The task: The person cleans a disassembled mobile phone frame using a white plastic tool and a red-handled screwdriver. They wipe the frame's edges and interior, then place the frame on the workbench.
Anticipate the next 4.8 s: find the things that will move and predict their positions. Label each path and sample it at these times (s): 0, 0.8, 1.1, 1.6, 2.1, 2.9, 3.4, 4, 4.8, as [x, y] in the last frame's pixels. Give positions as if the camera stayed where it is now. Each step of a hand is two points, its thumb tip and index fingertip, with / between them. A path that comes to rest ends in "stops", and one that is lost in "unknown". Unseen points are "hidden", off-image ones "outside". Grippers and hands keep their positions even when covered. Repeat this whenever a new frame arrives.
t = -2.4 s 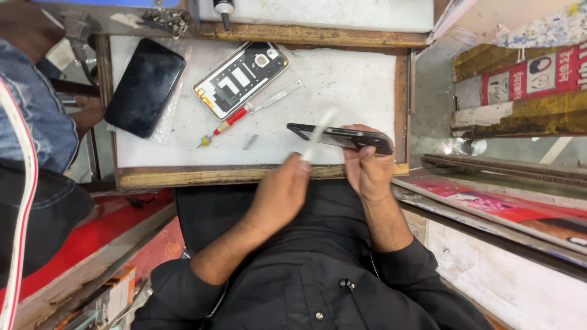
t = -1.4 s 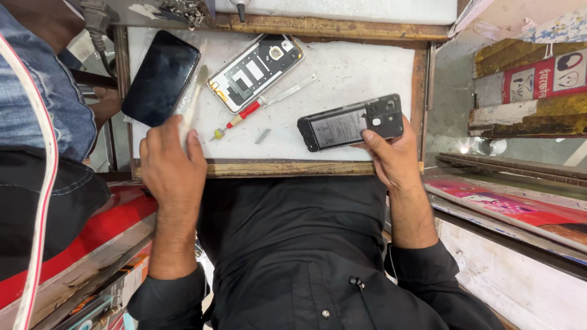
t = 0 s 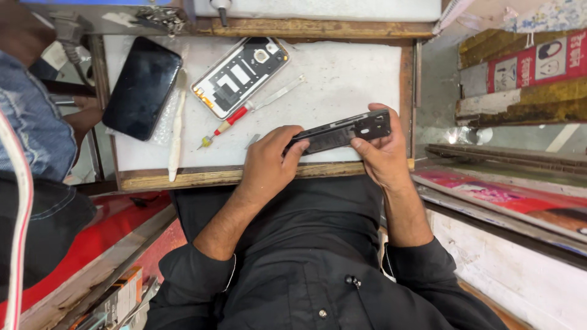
disassembled phone frame: [338, 133] [321, 123] [315, 112] [312, 125] [312, 125] [313, 125] [317, 128] [317, 133] [311, 119]
left hand: [307, 141]/[300, 128] [289, 135]/[287, 127] [286, 141]/[285, 128] [255, 156]/[251, 142] [249, 146]/[244, 142] [246, 139]/[241, 134] [147, 24]/[133, 27] [298, 137]/[291, 117] [288, 121]/[285, 113]
right hand: [355, 140]/[372, 107] [344, 135]/[364, 99] [360, 127]/[378, 95] [373, 129]/[364, 125] [369, 128]/[372, 113] [333, 113]/[338, 89] [342, 101]/[346, 97] [331, 111]/[337, 100] [325, 120]/[329, 103]

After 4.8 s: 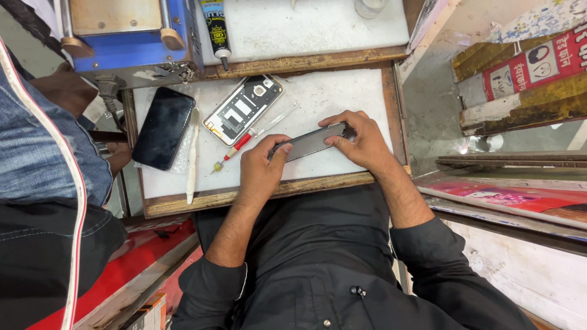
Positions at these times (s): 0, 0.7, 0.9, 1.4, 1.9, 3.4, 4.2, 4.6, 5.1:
disassembled phone frame: [312, 142] [310, 140] [307, 139] [315, 141] [297, 156] [287, 156] [289, 173] stops
small metal blade: hidden hidden hidden hidden hidden hidden [255, 149] [260, 145] [267, 146]
left hand: [291, 146]/[288, 139] [289, 137]/[286, 136] [282, 135]/[284, 136] [279, 138]/[287, 142] [268, 146]/[263, 142] [254, 159]/[250, 160] [253, 151]/[251, 144] [259, 148]/[258, 141] [265, 149]/[265, 144]
right hand: [325, 142]/[326, 126] [325, 139]/[327, 120] [323, 133]/[328, 106] [336, 141]/[329, 118] [332, 141]/[331, 115] [324, 161]/[327, 132] [305, 213]/[317, 179] [303, 227]/[310, 185] [302, 224]/[311, 185]

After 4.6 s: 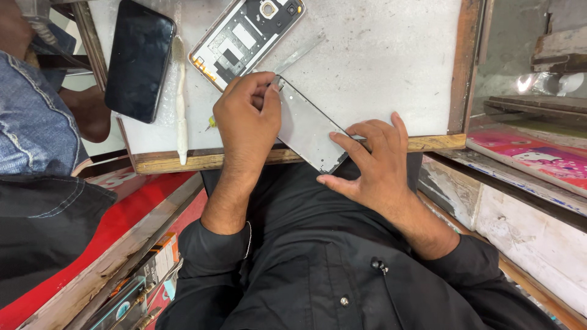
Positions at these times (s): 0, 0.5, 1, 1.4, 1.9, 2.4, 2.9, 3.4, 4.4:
disassembled phone frame: [307, 125] [308, 124] [308, 123] [307, 121] [308, 114] [307, 99] [311, 89] [313, 95] [307, 98]
small metal blade: [275, 82] [284, 83] [294, 89] [296, 89] [287, 85] [279, 82] hidden hidden hidden
left hand: [273, 86]/[272, 76] [281, 88]/[281, 80] [290, 93]/[290, 87] [296, 93]/[297, 87] [309, 94]/[307, 93] [278, 82]/[277, 74] [297, 76]/[299, 67] [299, 87]/[302, 73] [351, 91]/[347, 86]
right hand: [320, 183]/[335, 138] [320, 181]/[336, 137] [319, 179]/[336, 135] [320, 175]/[336, 133] [330, 162]/[350, 123] [339, 125]/[347, 73] [351, 100]/[360, 62] [350, 123]/[361, 82] [347, 133]/[356, 115]

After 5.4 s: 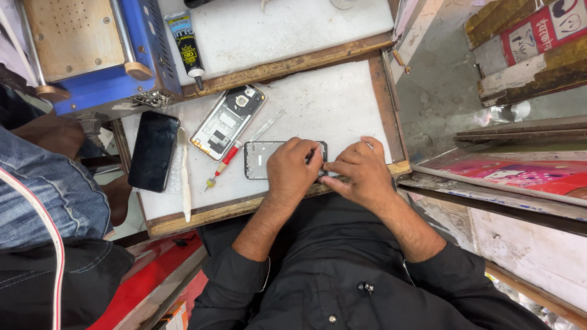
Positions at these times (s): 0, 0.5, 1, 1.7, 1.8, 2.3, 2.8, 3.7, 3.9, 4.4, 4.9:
disassembled phone frame: [285, 160] [285, 160] [286, 161] [288, 159] [287, 159] [287, 157] [286, 157] [290, 129] [290, 130] [290, 153] [288, 155]
small metal blade: [316, 148] [303, 145] [299, 146] [304, 143] [301, 142] [254, 141] hidden hidden hidden hidden [317, 128]
left hand: [318, 150]/[313, 148] [303, 149]/[299, 150] [297, 151]/[295, 150] [304, 147]/[299, 146] [301, 147]/[296, 146] [253, 145]/[250, 148] [234, 158]/[232, 158] [237, 179]/[237, 173] [231, 180]/[232, 171] [291, 153]/[289, 148] [315, 132]/[313, 128]
right hand: [323, 183]/[328, 168] [321, 183]/[324, 168] [322, 183]/[324, 166] [324, 182]/[326, 164] [324, 181]/[327, 163] [324, 179]/[326, 161] [324, 177]/[327, 159] [297, 117]/[295, 100] [312, 142]/[313, 117] [341, 135]/[341, 110] [325, 167]/[322, 128]

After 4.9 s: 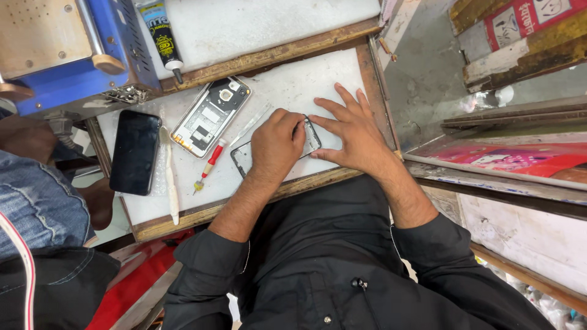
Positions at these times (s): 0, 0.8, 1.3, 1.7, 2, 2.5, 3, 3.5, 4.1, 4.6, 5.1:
small metal blade: [305, 120] hidden hidden hidden [284, 180] [240, 165] [275, 150] [311, 134] [303, 135] [296, 136] hidden
left hand: [303, 124]/[300, 120] [313, 139]/[310, 135] [314, 139]/[310, 140] [320, 150]/[317, 148] [280, 186]/[279, 180] [238, 171]/[235, 163] [310, 141]/[305, 136] [313, 138]/[305, 140] [249, 145]/[245, 148] [296, 141]/[291, 137] [312, 138]/[307, 136]
right hand: [315, 159]/[310, 120] [316, 159]/[311, 121] [319, 155]/[312, 120] [323, 152]/[312, 114] [318, 157]/[305, 108] [319, 174]/[314, 125] [321, 177]/[319, 127] stops

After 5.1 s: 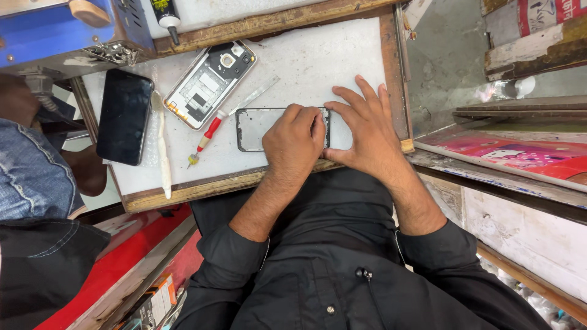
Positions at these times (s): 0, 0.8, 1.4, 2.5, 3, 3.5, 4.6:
disassembled phone frame: [283, 129] [285, 128] [286, 127] [298, 120] stops
left hand: [321, 117]/[315, 114] [325, 117]/[320, 116] [317, 114]/[311, 114] [259, 142]/[255, 137] [261, 139]/[258, 136] [261, 140]/[258, 137] [255, 138]/[251, 135]
right hand: [328, 156]/[327, 107] [332, 154]/[331, 106] [329, 156]/[332, 105] [268, 39]/outside outside outside unknown

